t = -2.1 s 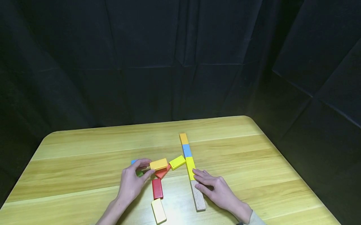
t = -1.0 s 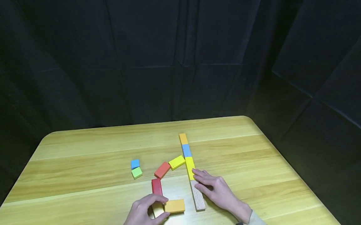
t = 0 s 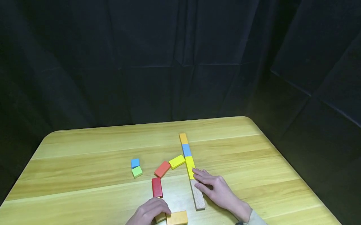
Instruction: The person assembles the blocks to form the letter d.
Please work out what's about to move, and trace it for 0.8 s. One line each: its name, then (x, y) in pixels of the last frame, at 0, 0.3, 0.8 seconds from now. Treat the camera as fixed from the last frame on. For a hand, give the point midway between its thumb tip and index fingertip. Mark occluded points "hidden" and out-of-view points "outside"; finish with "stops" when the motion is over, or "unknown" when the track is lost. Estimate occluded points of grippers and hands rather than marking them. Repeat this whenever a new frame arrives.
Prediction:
left hand: (179, 215) (179, 215) (176, 202)

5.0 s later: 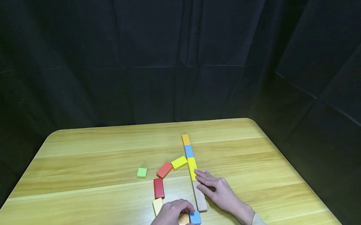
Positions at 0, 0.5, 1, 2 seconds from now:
left hand: (201, 213) (201, 215) (200, 211) (153, 169)

